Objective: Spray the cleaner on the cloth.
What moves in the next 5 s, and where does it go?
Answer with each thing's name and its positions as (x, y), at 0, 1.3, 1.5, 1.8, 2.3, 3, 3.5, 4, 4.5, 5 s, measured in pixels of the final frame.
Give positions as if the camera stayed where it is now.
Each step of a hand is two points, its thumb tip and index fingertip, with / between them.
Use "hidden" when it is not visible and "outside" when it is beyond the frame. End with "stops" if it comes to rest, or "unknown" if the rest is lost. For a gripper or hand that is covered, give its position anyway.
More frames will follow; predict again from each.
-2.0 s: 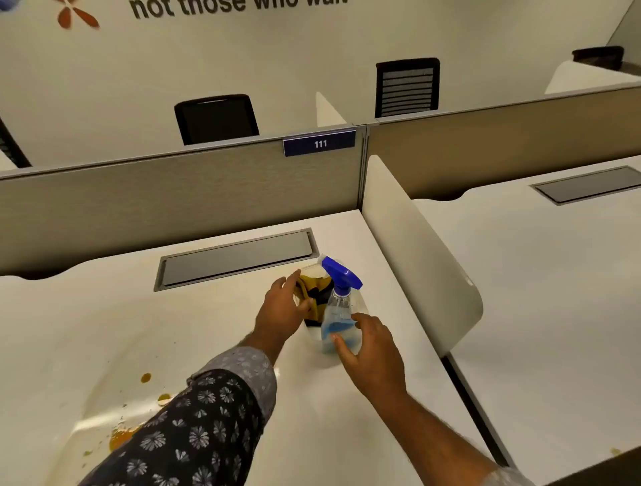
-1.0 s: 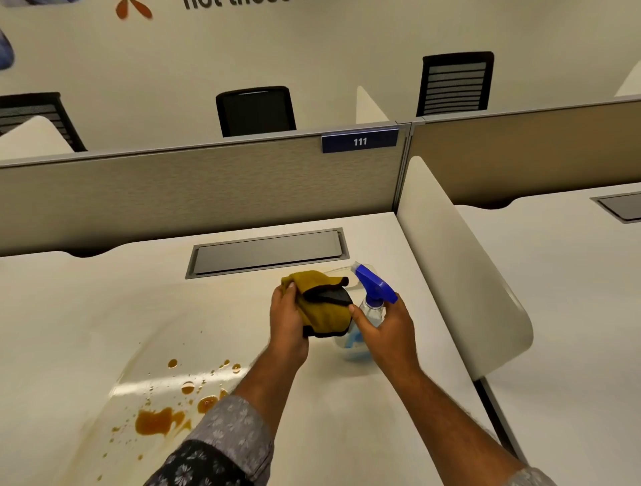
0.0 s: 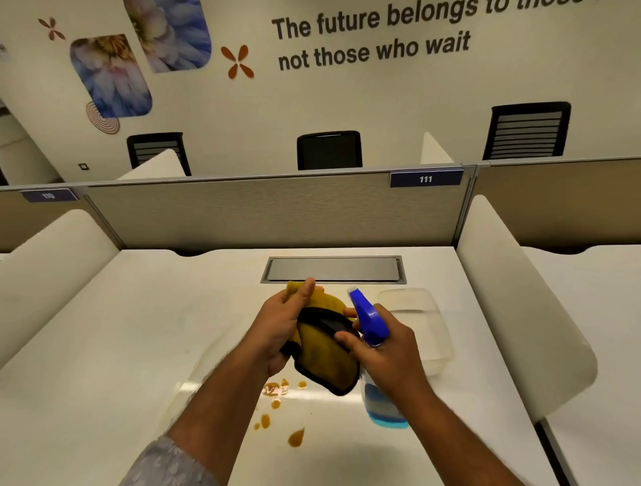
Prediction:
yellow cloth with black trim: (322, 339) (234, 413) (271, 407) (282, 405) (271, 398) (265, 418) (251, 424) (223, 398) (242, 385) (238, 390)
spray bottle of blue cleaner: (379, 366) (267, 475) (307, 460) (344, 459) (360, 406) (312, 436) (335, 433) outside outside (321, 472)
left hand: (311, 281)/(316, 288) (240, 339)/(257, 347) (251, 392)/(266, 357) (251, 375)/(261, 355) (271, 330)/(280, 325) (250, 365)/(267, 359) (225, 341)/(250, 327) (205, 307)/(234, 298) (239, 299)/(273, 293) (248, 299)/(281, 300)
right hand: (341, 336)/(352, 315) (228, 426)/(254, 387) (314, 379)/(320, 376) (333, 362)/(342, 354) (311, 367)/(331, 328) (281, 365)/(292, 346) (281, 370)/(299, 352) (289, 433)/(300, 390) (228, 457)/(250, 415) (271, 381)/(304, 328)

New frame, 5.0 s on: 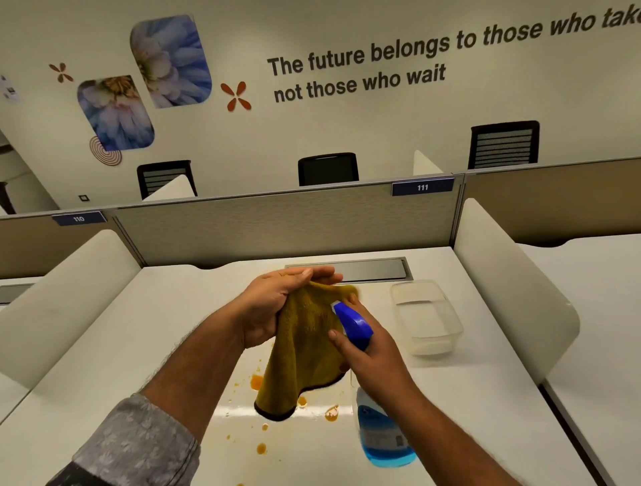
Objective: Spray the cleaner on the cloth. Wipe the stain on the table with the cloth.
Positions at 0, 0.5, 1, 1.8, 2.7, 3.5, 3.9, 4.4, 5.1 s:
yellow cloth with black trim: (303, 341) (304, 343) (303, 338) (307, 349) (344, 368) (348, 367) (315, 366) (306, 357) (354, 367)
spray bottle of blue cleaner: (376, 396) (373, 422) (369, 419) (389, 420) (459, 383) (467, 398) stops
left hand: (306, 270)/(331, 270) (291, 283)/(314, 280) (283, 274)/(309, 269) (285, 283)/(312, 277) (318, 298)/(345, 293) (325, 307)/(346, 298) (291, 299)/(313, 294) (236, 299)/(242, 297) (195, 356)/(196, 342)
right hand: (330, 330)/(347, 295) (333, 353)/(337, 345) (332, 354)/(338, 346) (354, 362)/(358, 358) (450, 341)/(457, 333) (414, 356)/(409, 289) (321, 356)/(319, 321) (299, 351)/(309, 343) (334, 392)/(339, 379)

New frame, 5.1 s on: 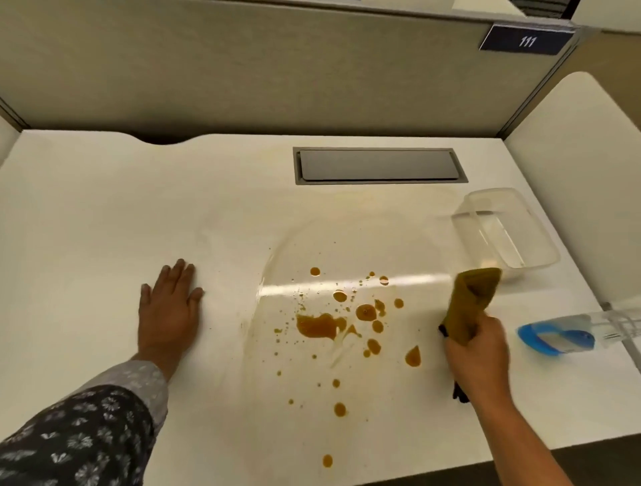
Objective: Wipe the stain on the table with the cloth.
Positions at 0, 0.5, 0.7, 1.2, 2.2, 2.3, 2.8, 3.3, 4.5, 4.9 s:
yellow cloth with black trim: (468, 316) (383, 300) (327, 264) (276, 394) (302, 431) (312, 465) (413, 302) (299, 238) (439, 314) (380, 249)
right hand: (436, 343)/(446, 329) (369, 317)/(381, 284) (312, 284)/(322, 250) (274, 443)/(266, 394) (304, 485)/(294, 434) outside/(305, 470) (413, 290)/(414, 280) (288, 253)/(294, 234) (422, 325)/(442, 311) (352, 258)/(376, 244)

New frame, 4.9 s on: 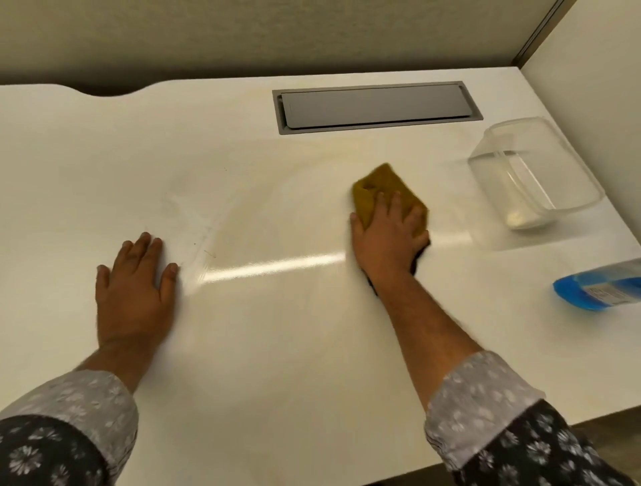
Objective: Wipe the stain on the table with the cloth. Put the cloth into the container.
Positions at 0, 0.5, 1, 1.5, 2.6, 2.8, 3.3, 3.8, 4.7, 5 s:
yellow cloth with black trim: (388, 202) (223, 253) (345, 266) (404, 264) (476, 234) (498, 247) (488, 217) (524, 140) (515, 154) (517, 162)
left hand: (168, 266)/(153, 243) (162, 268)/(155, 242) (172, 271)/(160, 243) (225, 295)/(215, 271) (473, 218)/(483, 198) (488, 220)/(522, 215) (487, 198)/(480, 168) (527, 108)/(523, 91) (532, 149)/(491, 136) (537, 199)/(502, 179)
right hand: (355, 216)/(382, 198) (220, 290)/(214, 251) (351, 292)/(344, 257) (410, 243)/(395, 236) (565, 238)/(550, 206) (579, 223)/(578, 188) (554, 188)/(562, 155) (577, 138)/(610, 125) (560, 150)/(557, 142) (569, 176)/(574, 158)

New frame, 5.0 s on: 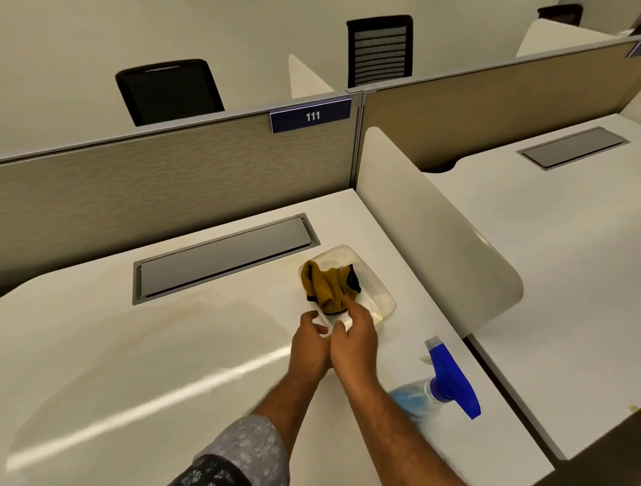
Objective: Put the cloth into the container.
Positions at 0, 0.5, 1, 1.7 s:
spray bottle of blue cleaner: (429, 393) (429, 393) (429, 393) (398, 366)
left hand: (336, 329)/(315, 311) (327, 352)/(312, 334) (377, 438)/(370, 390) (401, 393)/(384, 362)
right hand: (337, 317)/(343, 297) (329, 387)/(336, 351) (405, 451)/(410, 438) (406, 393)/(420, 359)

